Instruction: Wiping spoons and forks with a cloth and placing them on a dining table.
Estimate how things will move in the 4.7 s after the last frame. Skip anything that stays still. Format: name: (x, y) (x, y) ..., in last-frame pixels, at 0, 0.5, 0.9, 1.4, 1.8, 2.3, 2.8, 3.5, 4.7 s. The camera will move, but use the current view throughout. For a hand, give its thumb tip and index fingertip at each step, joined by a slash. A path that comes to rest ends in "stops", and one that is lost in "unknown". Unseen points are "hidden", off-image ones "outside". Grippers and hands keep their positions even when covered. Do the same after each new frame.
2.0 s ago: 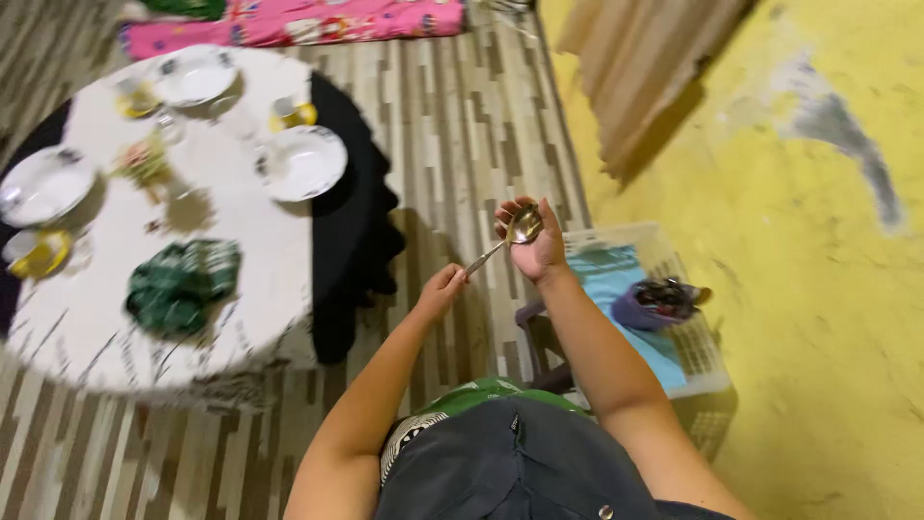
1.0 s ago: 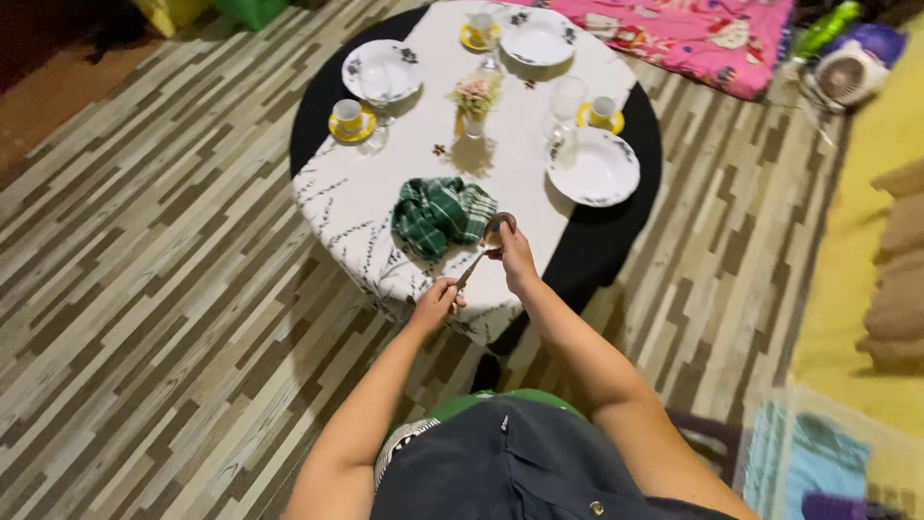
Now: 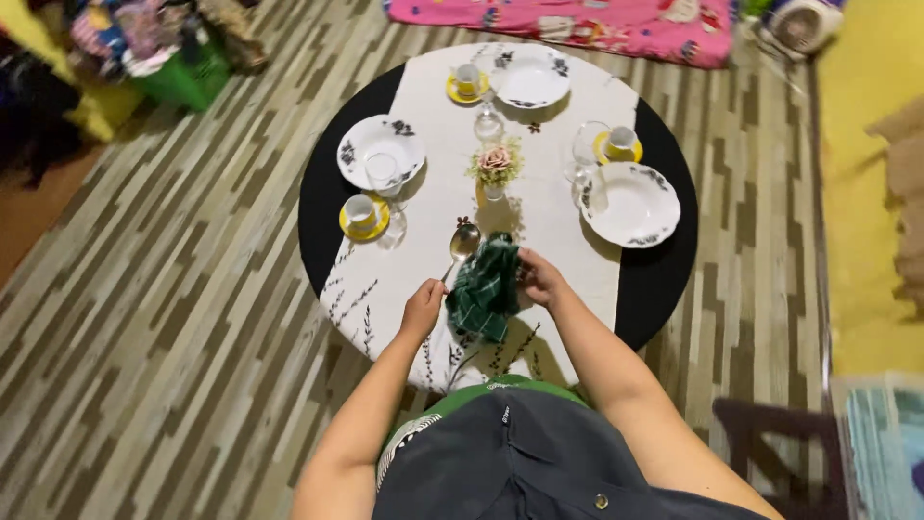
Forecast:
large metal spoon: (455, 260) hidden hidden hidden hidden hidden (489, 265) (485, 273) hidden
green plaid cloth: (485, 286) (505, 284) (504, 313) (502, 237) (505, 243) (509, 241) (519, 292) (520, 277) (505, 260)
left hand: (439, 283)/(448, 292) (470, 290)/(471, 292) (477, 292)/(474, 293) (488, 264)/(491, 269) (486, 265)/(489, 274) (487, 266)/(490, 270) (476, 270)/(475, 285) (469, 277)/(470, 283) (489, 265)/(493, 264)
right hand: (516, 250)/(517, 252) (505, 283)/(511, 269) (514, 302)/(506, 299) (526, 228)/(527, 224) (521, 238)/(524, 231) (523, 236)/(524, 230) (534, 256)/(528, 253) (533, 264)/(530, 259) (514, 242)/(519, 232)

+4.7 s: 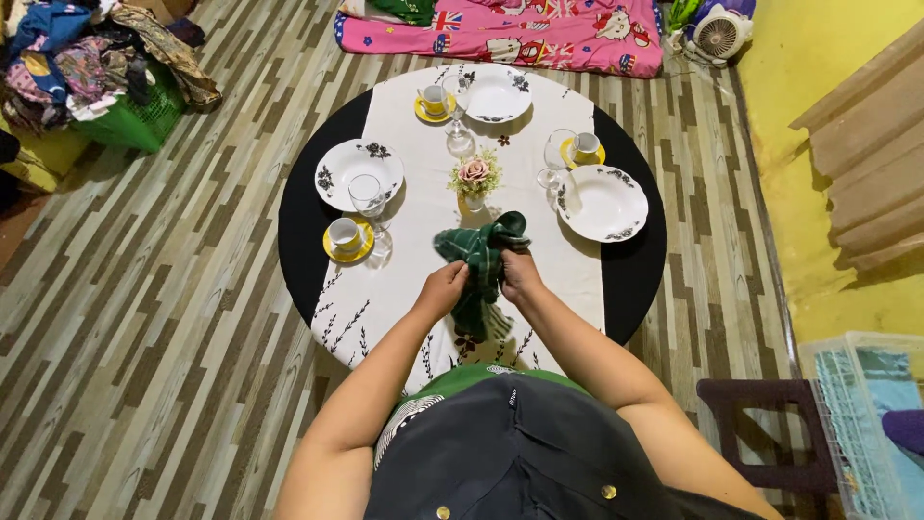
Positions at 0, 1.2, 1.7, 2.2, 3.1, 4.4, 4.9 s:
large metal spoon: hidden hidden (477, 270) (477, 271) (503, 221) (466, 241) (459, 245)
green plaid cloth: (481, 263) (497, 277) (516, 277) (510, 265) (481, 272) (479, 289) (493, 300)
left hand: (467, 267)/(471, 267) (473, 273)/(478, 282) (457, 280)/(456, 284) (471, 277)/(466, 288) (484, 295)/(484, 303) (455, 228)/(458, 221) (429, 211)/(431, 202)
right hand: (488, 244)/(492, 235) (498, 255)/(496, 246) (526, 256)/(525, 254) (530, 253)/(524, 247) (494, 254)/(491, 250) (478, 267)/(481, 268) (494, 287)/(494, 284)

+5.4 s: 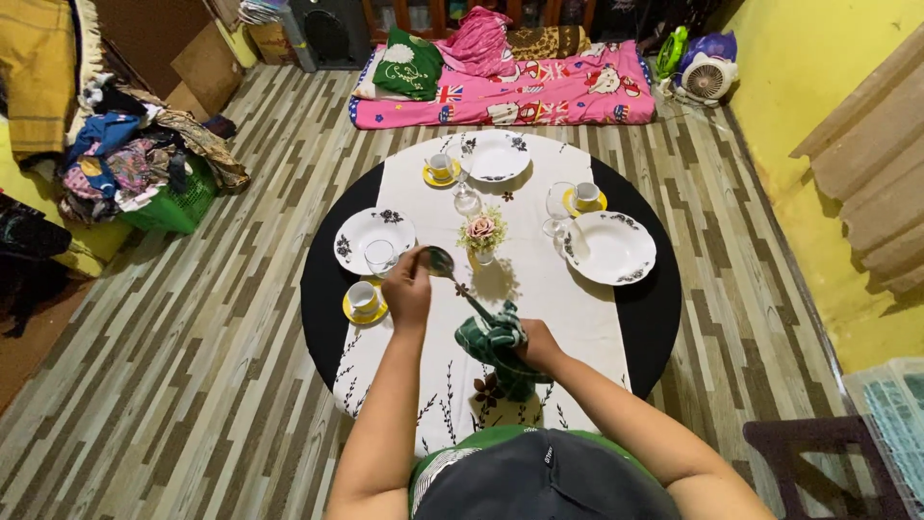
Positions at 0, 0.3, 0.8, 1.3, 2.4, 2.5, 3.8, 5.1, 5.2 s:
large metal spoon: (461, 287) (466, 283) (467, 270) (466, 264) (483, 311) (495, 310) hidden (499, 263) (481, 277)
green plaid cloth: (500, 347) (500, 336) (492, 338) (499, 344) (516, 312) (524, 292) (516, 342) (516, 327) (511, 332)
left hand: (424, 255)/(427, 248) (434, 256)/(437, 250) (459, 256)/(461, 250) (481, 286)/(487, 286) (469, 317)/(472, 318) (480, 328)/(485, 340) (466, 322)/(466, 324) (474, 307)/(475, 301) (469, 288)/(465, 276)
right hand: (507, 335)/(508, 340) (512, 314)/(514, 318) (489, 316)/(489, 316) (496, 322)/(493, 321) (527, 291)/(520, 278) (537, 267)/(535, 257) (520, 336)/(506, 325) (510, 301)/(512, 298) (501, 313)/(502, 308)

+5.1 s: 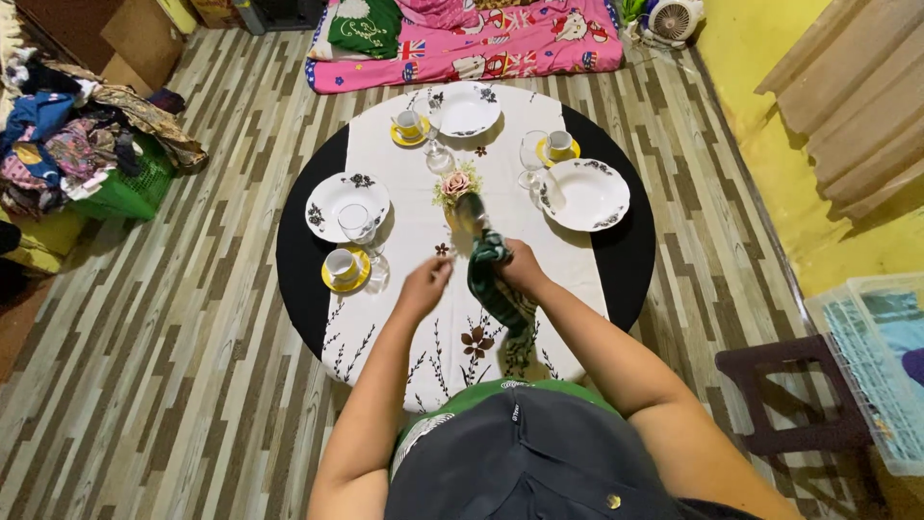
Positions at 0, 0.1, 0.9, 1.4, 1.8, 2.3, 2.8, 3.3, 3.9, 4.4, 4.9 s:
large metal spoon: (474, 221) (457, 237) (462, 259) (434, 258) (425, 234) (444, 239) (463, 256) (481, 273) (514, 203) (487, 266) (486, 213)
green plaid cloth: (495, 283) (491, 289) (494, 305) (488, 310) (480, 307) (504, 246) (491, 297) (513, 240) (492, 253) (520, 233) (494, 270)
left hand: (452, 267)/(453, 261) (446, 247)/(440, 236) (458, 242)/(466, 240) (392, 224)/(400, 217) (439, 243)/(452, 246) (429, 258)/(434, 260) (452, 283)/(452, 288) (471, 287)/(482, 295) (479, 276)/(489, 282) (480, 277)/(491, 289) (469, 282)/(469, 281)
right hand: (488, 258)/(490, 255) (480, 271)/(481, 266) (489, 288)/(481, 280) (482, 289)/(477, 285) (475, 283)/(471, 278) (510, 229)/(512, 218) (499, 277)/(480, 264) (527, 211)/(528, 206) (498, 217)/(502, 213) (517, 202)/(521, 199) (480, 244)/(485, 239)

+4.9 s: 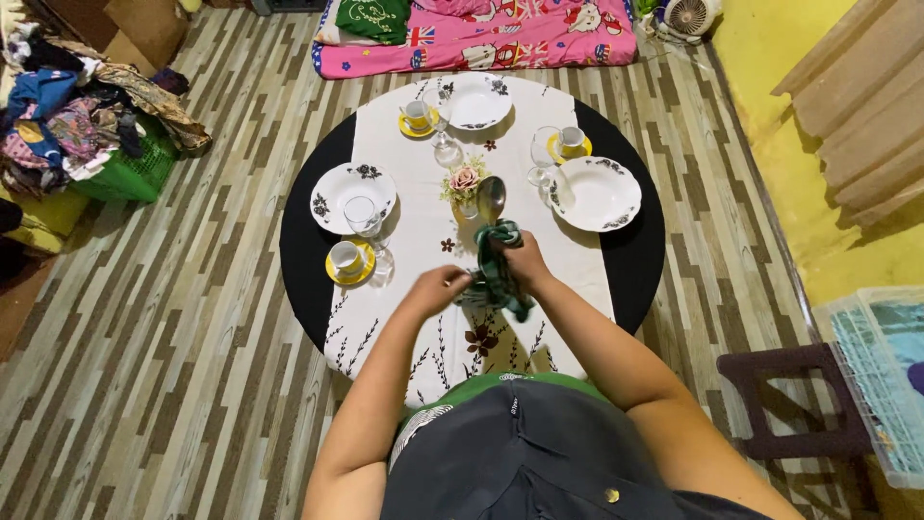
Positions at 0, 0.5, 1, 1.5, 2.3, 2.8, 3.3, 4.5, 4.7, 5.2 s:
large metal spoon: (491, 211) (455, 231) (416, 253) (409, 225) (450, 255) (475, 274) (508, 203) (507, 207) (493, 213) (455, 261)
green plaid cloth: (497, 269) (482, 291) (487, 298) (486, 298) (495, 306) (513, 236) (490, 263) (491, 263) (488, 268) (492, 299)
left hand: (471, 281)/(471, 279) (455, 245)/(465, 237) (363, 217)/(358, 203) (427, 229)/(436, 234) (451, 286)/(454, 288) (469, 285)/(478, 297) (480, 275)/(486, 282) (483, 279)/(488, 284) (476, 283)/(475, 296) (449, 250)/(453, 246)
right hand: (484, 242)/(489, 236) (460, 284)/(462, 273) (472, 288)/(471, 280) (473, 281)/(472, 274) (493, 279)/(471, 268) (525, 210)/(525, 207) (496, 221)/(497, 215) (492, 223)/(494, 220) (474, 240)/(477, 236) (476, 285)/(473, 285)

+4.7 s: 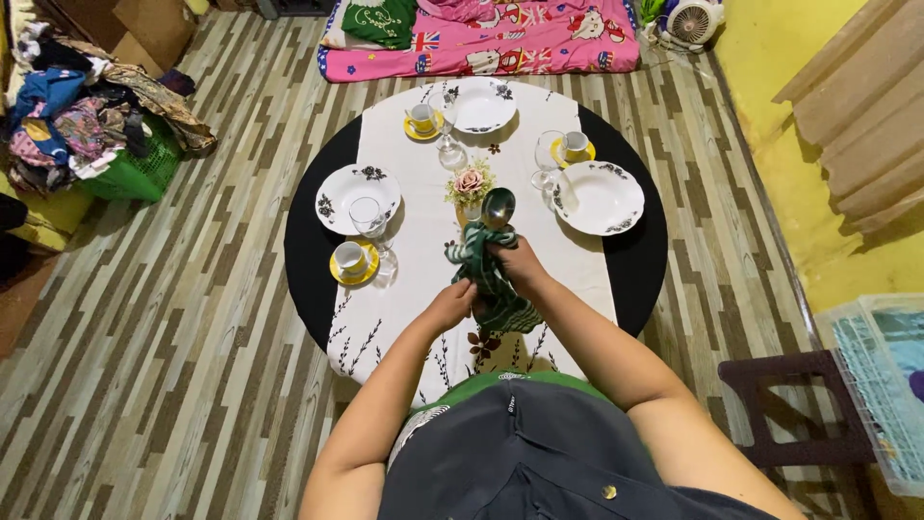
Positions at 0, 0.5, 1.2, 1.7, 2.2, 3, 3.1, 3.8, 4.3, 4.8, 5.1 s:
large metal spoon: (497, 217) (457, 264) (448, 256) (433, 246) (388, 228) (462, 282) (462, 281) (509, 203) (487, 268) (485, 271) (510, 215)
green plaid cloth: (489, 272) (493, 303) (497, 303) (495, 309) (493, 314) (494, 299) (496, 290) (490, 250) (520, 243) (521, 251) (498, 261)
left hand: (478, 287)/(476, 299) (452, 252)/(456, 249) (440, 244)/(442, 247) (411, 235)/(415, 237) (392, 234)/(406, 241) (451, 285)/(453, 292) (454, 283)/(452, 288) (480, 273)/(485, 276) (479, 283)/(481, 301) (474, 284)/(475, 302) (479, 283)/(483, 300)
right hand: (477, 243)/(479, 239) (477, 288)/(475, 288) (481, 286)/(477, 283) (480, 278)/(478, 278) (485, 282)/(483, 279) (505, 279)/(489, 267) (507, 269)/(497, 256) (492, 223)/(493, 219) (516, 210)/(517, 208) (522, 210)/(523, 209) (495, 232)/(497, 230)

